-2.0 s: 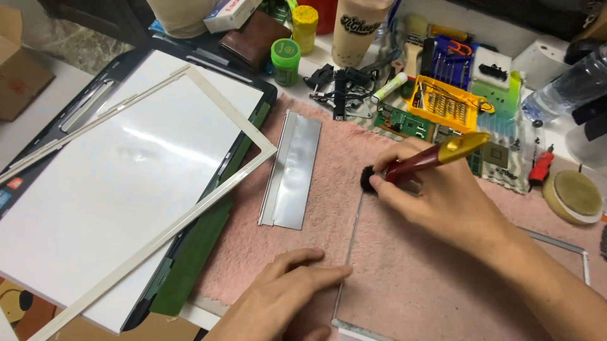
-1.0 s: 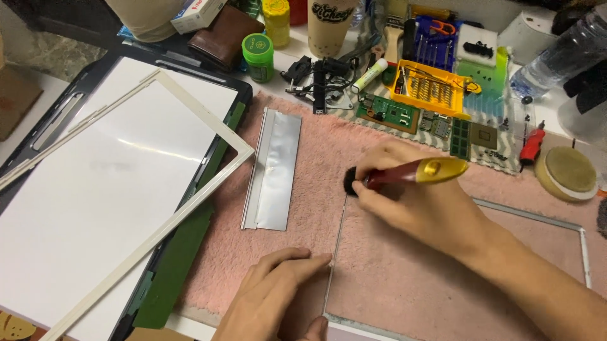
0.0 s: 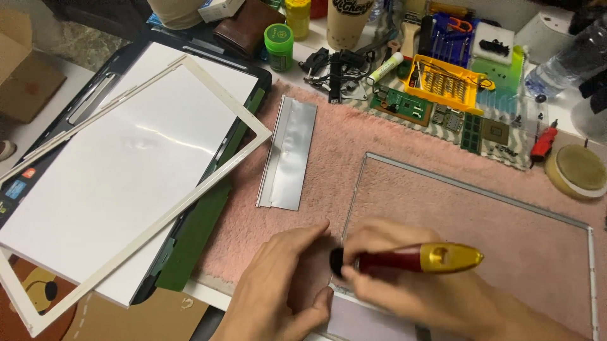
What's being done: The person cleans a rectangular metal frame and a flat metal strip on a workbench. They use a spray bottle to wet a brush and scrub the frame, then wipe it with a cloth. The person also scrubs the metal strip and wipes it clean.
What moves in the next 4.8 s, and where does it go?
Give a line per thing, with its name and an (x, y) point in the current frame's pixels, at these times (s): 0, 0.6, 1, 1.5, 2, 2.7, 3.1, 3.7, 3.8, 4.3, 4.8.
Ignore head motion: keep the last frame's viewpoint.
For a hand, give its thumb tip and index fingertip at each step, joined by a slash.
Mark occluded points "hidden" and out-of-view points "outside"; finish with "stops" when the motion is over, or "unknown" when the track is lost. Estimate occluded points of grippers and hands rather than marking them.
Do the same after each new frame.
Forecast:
red and gold handled brush: (403, 259) (391, 276) (419, 219) (305, 270) (340, 297) (454, 330) outside outside outside outside outside
left hand: (322, 296)/(323, 228) (325, 296)/(323, 223) (326, 291)/(330, 240) (335, 315)/(324, 225) (339, 317)/(325, 222) (337, 314)/(332, 225) (335, 306)/(319, 212) outside outside outside outside
right hand: (344, 276)/(343, 274) (341, 282)/(340, 278) (375, 262)/(355, 240) (321, 297)/(308, 297) (352, 327)/(340, 319) outside outside outside outside outside outside

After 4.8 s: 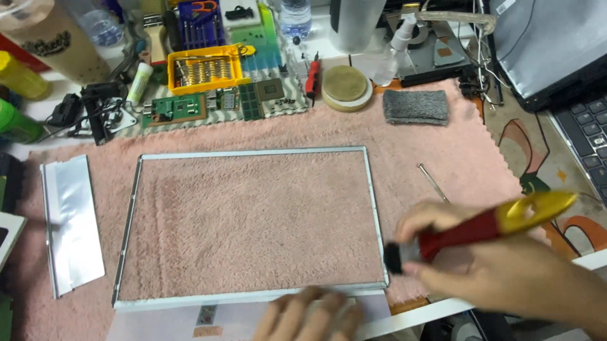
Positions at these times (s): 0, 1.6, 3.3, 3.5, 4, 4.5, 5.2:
red and gold handled brush: (465, 232) (402, 248) (370, 109) (393, 92) (388, 112) (295, 146) (264, 161)
rectangular metal frame with translucent flap: (251, 227) (251, 227) (251, 227) (251, 227) (265, 234) (272, 235) (268, 238)
left hand: (352, 311)/(360, 304) (368, 308)/(362, 288) unknown
right hand: (408, 272)/(403, 245) (393, 257)/(360, 247) (351, 149)/(356, 142) (366, 140)/(366, 132) (361, 141)/(367, 133) (272, 158)/(273, 152) (249, 172)/(245, 166)

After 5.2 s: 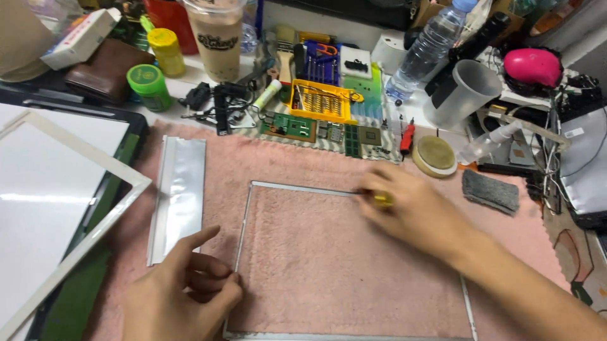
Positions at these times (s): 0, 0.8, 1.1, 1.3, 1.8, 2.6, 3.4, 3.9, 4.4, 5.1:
red and gold handled brush: (377, 198) (533, 229) (499, 208) (407, 169) (270, 157) (251, 263) (368, 289) (549, 269) (502, 275) (475, 153)
rectangular metal frame with translucent flap: (351, 267) (363, 256) (368, 258) (355, 254) stops
left hand: (231, 286)/(222, 232) (239, 259)/(227, 227) (245, 276)/(237, 242) (233, 311)/(244, 267) outside/(210, 257) outside/(215, 269) (236, 323)/(236, 265) (298, 320)/(308, 285) outside/(452, 330) (438, 337)/(448, 326)
right hand: (358, 203)/(355, 197) (493, 227)/(464, 215) (459, 207)/(450, 207) (358, 188)/(354, 177) (235, 191)/(245, 195) (233, 324)/(245, 308) (371, 328)/(384, 327) (508, 305)/(482, 279) (483, 295)/(475, 285) (443, 178)/(449, 173)

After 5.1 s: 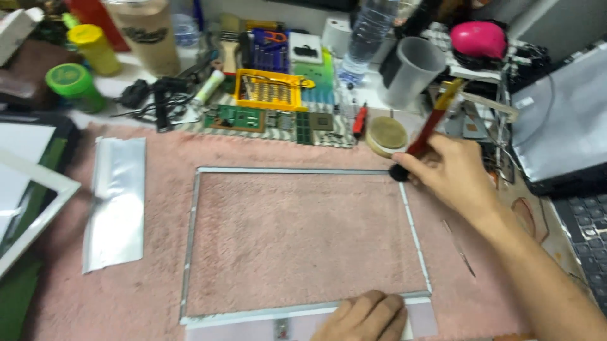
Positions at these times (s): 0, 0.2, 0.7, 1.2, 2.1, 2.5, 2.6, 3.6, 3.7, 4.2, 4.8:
red and gold handled brush: (426, 132) (419, 149) (449, 158) (229, 339) (443, 234) (454, 231) (448, 227) (305, 290) (308, 297) (270, 305) (241, 315)
rectangular metal frame with translucent flap: (303, 242) (303, 242) (303, 242) (303, 242) (313, 242) (313, 229) (310, 228) stops
left hand: (395, 318)/(405, 306) (395, 321)/(406, 306) (229, 286)/(238, 268) outside/(156, 338) (180, 303)/(177, 259) (177, 278)/(174, 237) (179, 273)/(176, 233) (179, 335)/(186, 305) outside/(183, 306) outside/(181, 309) outside/(163, 320)
right hand: (397, 160)/(404, 155) (393, 163)/(407, 161) (399, 167)/(407, 162) outside (435, 256)/(417, 270) (436, 242)/(431, 270) (435, 239)/(428, 264) (260, 308)/(264, 297) (248, 315)/(250, 302) (207, 325)/(211, 323) (192, 338)/(198, 335)

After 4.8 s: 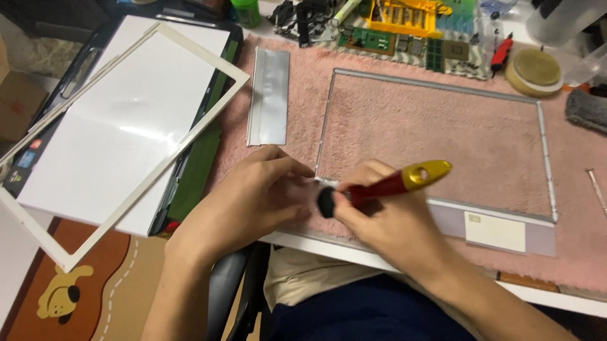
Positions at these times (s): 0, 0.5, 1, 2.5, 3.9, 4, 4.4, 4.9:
red and gold handled brush: (379, 189) (401, 189) (494, 168) (587, 204) outside outside outside outside
left hand: (305, 213)/(313, 182) (318, 205)/(321, 189) (317, 213)/(321, 184) (381, 212)/(383, 207) (410, 230)/(406, 217) (409, 230)/(406, 214) (419, 222)/(424, 199) (358, 226)/(356, 180)
right hand: (337, 197)/(340, 197) (354, 199)/(358, 200) (397, 183)/(398, 171) (498, 215)/(500, 213) outside outside outside outside

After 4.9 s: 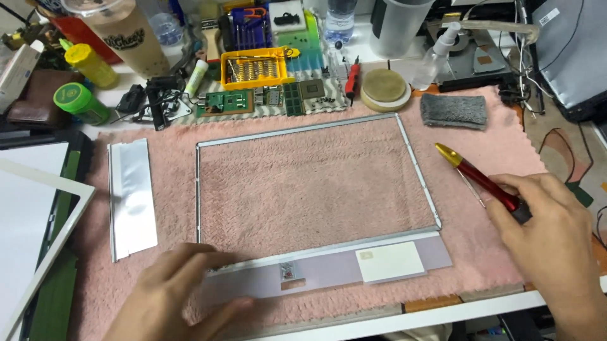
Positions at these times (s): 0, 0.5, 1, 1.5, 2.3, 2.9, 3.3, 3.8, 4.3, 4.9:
red and gold handled brush: (493, 189) (485, 184) (485, 184) (485, 184) (485, 184) (485, 184) (485, 184) (495, 152) (125, 295) (85, 306)
left hand: (250, 309)/(237, 258) (205, 295)/(192, 274) (213, 290)/(199, 241) (206, 282)/(198, 237) (166, 291)/(149, 233) (177, 292)/(161, 231) (207, 282)/(187, 230) (201, 294)/(186, 259) (177, 309)/(169, 267) (171, 331)/(167, 282)
right hand: (491, 199)/(495, 176) (479, 199)/(481, 189) (440, 239)/(434, 223) (441, 254)/(441, 234) (466, 254)/(491, 256) (461, 263)/(485, 261) (462, 228)/(470, 210) (481, 198)/(494, 195) (170, 287)/(173, 272) (156, 296)/(157, 291)

